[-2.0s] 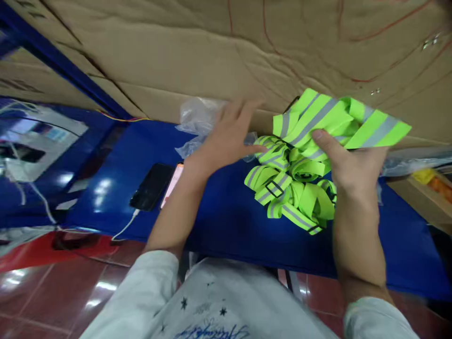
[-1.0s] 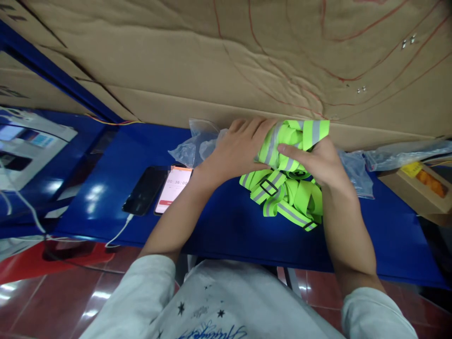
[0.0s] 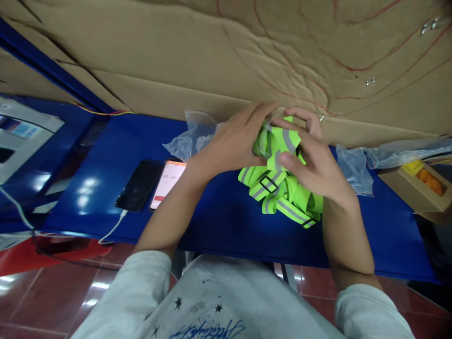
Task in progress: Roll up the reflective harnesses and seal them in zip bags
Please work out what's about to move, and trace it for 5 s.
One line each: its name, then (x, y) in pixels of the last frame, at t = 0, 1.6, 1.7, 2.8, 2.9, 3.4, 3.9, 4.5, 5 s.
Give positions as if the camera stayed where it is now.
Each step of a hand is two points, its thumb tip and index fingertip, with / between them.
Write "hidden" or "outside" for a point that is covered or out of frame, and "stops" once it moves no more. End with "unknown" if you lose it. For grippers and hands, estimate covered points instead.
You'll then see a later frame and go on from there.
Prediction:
neon yellow reflective harness: (281, 143) (270, 174) (271, 183) (275, 157) (274, 155) (282, 160) (285, 162) (288, 170) (291, 169)
clear zip bag: (267, 141) (270, 168) (271, 174) (281, 147) (279, 145) (283, 150) (285, 153) (289, 159) (291, 160)
left hand: (273, 156)/(283, 110) (294, 157)/(291, 135) (297, 159)/(294, 153) (253, 87)/(266, 119) (252, 89)/(261, 126) (284, 110)/(283, 139) (286, 117)/(279, 144) (302, 127)/(313, 140) (297, 125)/(310, 142)
right hand: (275, 154)/(270, 125) (297, 165)/(280, 165) (300, 169)/(290, 171) (332, 143)/(340, 151) (330, 141)/(333, 148) (318, 146)/(322, 149) (317, 153)/(322, 152) (314, 156)/(317, 158) (315, 158)/(318, 154)

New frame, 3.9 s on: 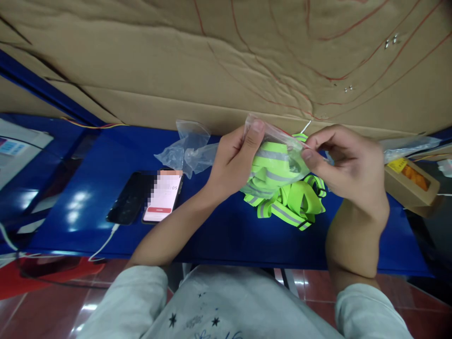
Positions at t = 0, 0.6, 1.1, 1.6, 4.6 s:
neon yellow reflective harness: (273, 168) (276, 174) (279, 174) (280, 177) (229, 148)
clear zip bag: (273, 158) (276, 164) (278, 165) (279, 169) (229, 140)
neon yellow reflective harness with black buckle: (270, 202) (270, 202) (270, 202) (270, 202) (261, 190)
clear zip bag: (203, 157) (203, 157) (203, 157) (203, 157) (200, 116)
left hand: (267, 126)/(265, 150) (281, 135)/(295, 146) (277, 134)/(294, 148) (283, 139)/(299, 151) (217, 122)/(191, 81)
right hand: (302, 157)/(306, 156) (299, 160)/(302, 162) (299, 162)/(302, 159) (293, 163)/(294, 161) (267, 201)/(251, 177)

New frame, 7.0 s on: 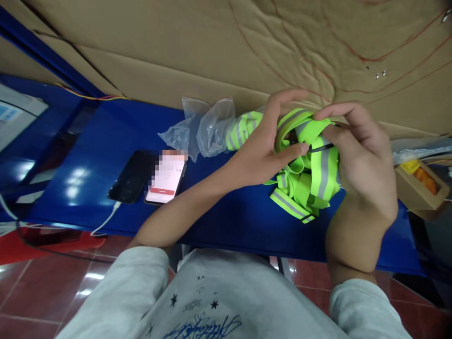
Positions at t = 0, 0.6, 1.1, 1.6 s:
neon yellow reflective harness with black buckle: (309, 155) (283, 162) (310, 161) (303, 148)
left hand: (311, 143)/(303, 98) (282, 120)/(282, 120) (292, 162)/(309, 138) (289, 158)/(295, 147)
right hand: (323, 128)/(317, 116) (283, 168)/(263, 154) (311, 126)/(310, 129) (295, 169)/(295, 120)

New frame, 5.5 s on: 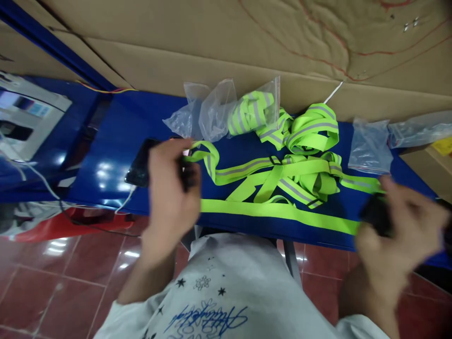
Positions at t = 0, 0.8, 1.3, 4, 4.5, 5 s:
neon yellow reflective harness with black buckle: (272, 188) (276, 186) (276, 187) (300, 77) (294, 112) (313, 125)
left hand: (195, 174)/(191, 142) (255, 197)/(276, 173) (265, 198)/(279, 176) (275, 59)/(318, 69) (294, 90)/(293, 94) (304, 157)/(328, 116)
right hand: (362, 203)/(380, 182) (288, 209)/(277, 181) (288, 203)/(281, 171) (353, 139)/(282, 95) (331, 109)/(288, 122) (328, 133)/(322, 101)

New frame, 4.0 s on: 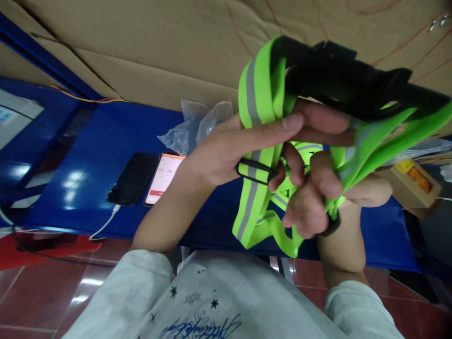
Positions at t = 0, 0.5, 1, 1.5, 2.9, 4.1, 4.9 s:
neon yellow reflective harness with black buckle: (311, 132) (299, 150) (314, 160) (301, 159) (289, 147) (304, 145) (290, 149)
left hand: (291, 116)/(329, 133) (303, 135)/(298, 135) (312, 192)/(328, 155) (312, 165)/(309, 141) (318, 134)/(324, 145) (313, 164)/(320, 158) (311, 133)/(325, 135)
right hand: (354, 184)/(293, 139) (330, 152)/(293, 156) (324, 164)/(318, 137) (309, 167)/(318, 109) (314, 170)/(314, 119) unknown

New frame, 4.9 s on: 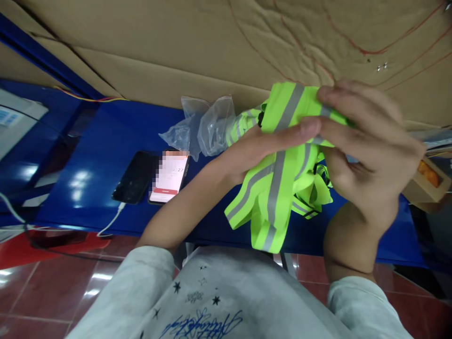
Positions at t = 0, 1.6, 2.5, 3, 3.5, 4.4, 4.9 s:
neon yellow reflective harness with black buckle: (293, 141) (301, 135) (314, 123) (291, 115) (309, 126) (349, 102) (311, 123)
clear zip bag: (215, 125) (215, 125) (215, 125) (215, 125) (215, 125) (226, 129) (246, 118)
left hand: (315, 123)/(330, 126) (323, 153)/(327, 136) (296, 116)/(315, 122) (281, 129)/(303, 118) (318, 165)/(313, 130) (242, 134)/(230, 118) (261, 148)/(254, 94)
right hand: (325, 147)/(307, 122) (328, 169)/(313, 130) (320, 138)/(323, 111) (359, 114)/(364, 66) (299, 150)/(326, 90) (338, 112)/(381, 71) (301, 121)/(319, 99)

